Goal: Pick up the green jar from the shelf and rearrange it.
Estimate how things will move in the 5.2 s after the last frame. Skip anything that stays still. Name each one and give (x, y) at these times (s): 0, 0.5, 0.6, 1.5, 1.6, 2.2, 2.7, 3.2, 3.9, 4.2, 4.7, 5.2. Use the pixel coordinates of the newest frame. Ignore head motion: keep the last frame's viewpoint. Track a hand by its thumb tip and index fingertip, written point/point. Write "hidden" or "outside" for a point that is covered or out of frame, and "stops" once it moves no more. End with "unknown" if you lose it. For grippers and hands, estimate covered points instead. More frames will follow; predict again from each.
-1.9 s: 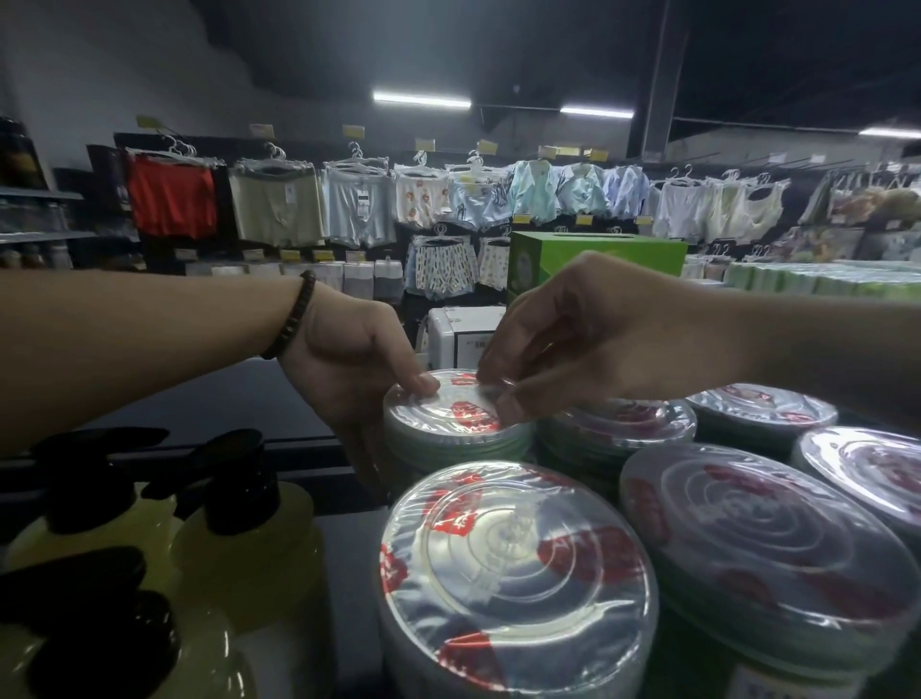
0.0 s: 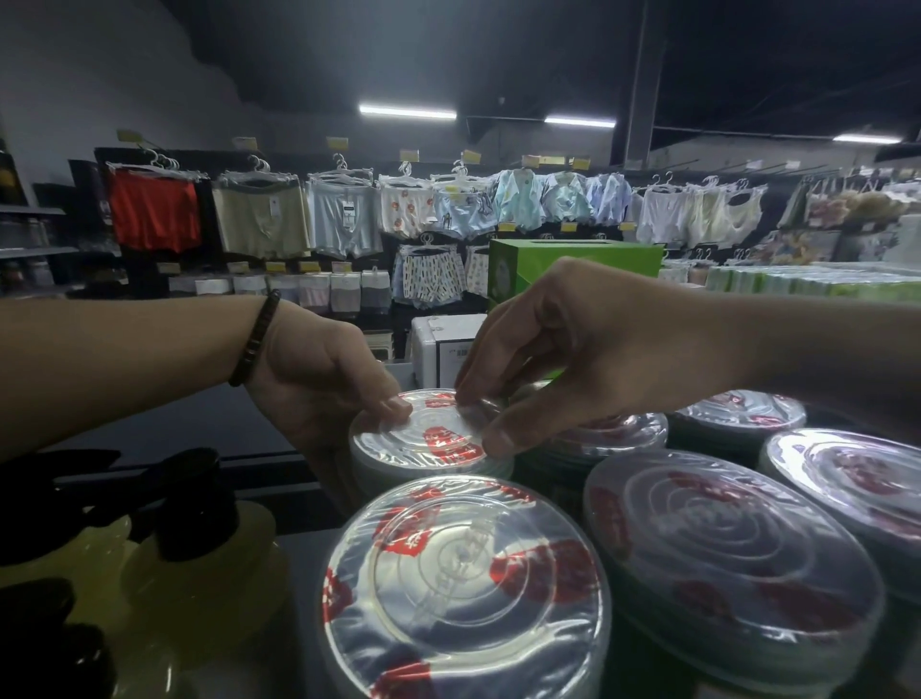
right hand: (490, 434)/(465, 405) (493, 421)/(472, 398) (506, 403)/(488, 394) (652, 336)/(653, 338) (689, 348)/(701, 354) outside outside outside outside outside outside outside

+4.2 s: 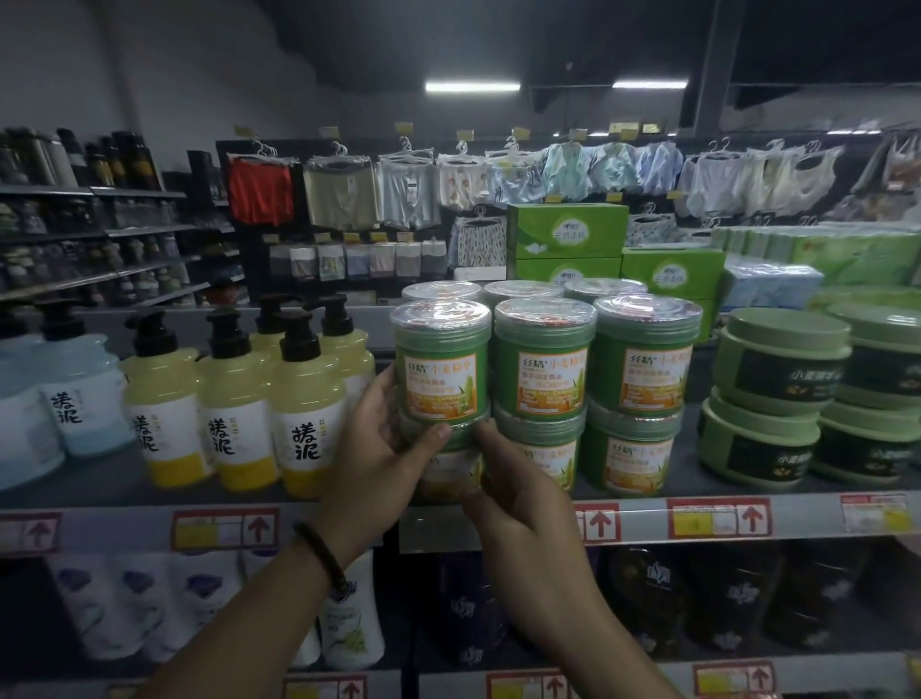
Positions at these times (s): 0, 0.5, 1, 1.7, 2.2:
left hand: (440, 432)/(413, 366) (443, 433)/(415, 365) (447, 434)/(417, 367) (398, 392)/(383, 367) (429, 408)/(421, 408)
right hand: (469, 482)/(463, 409) (474, 488)/(449, 428) (469, 488)/(456, 419) (517, 449)/(508, 425) (591, 447)/(579, 448)

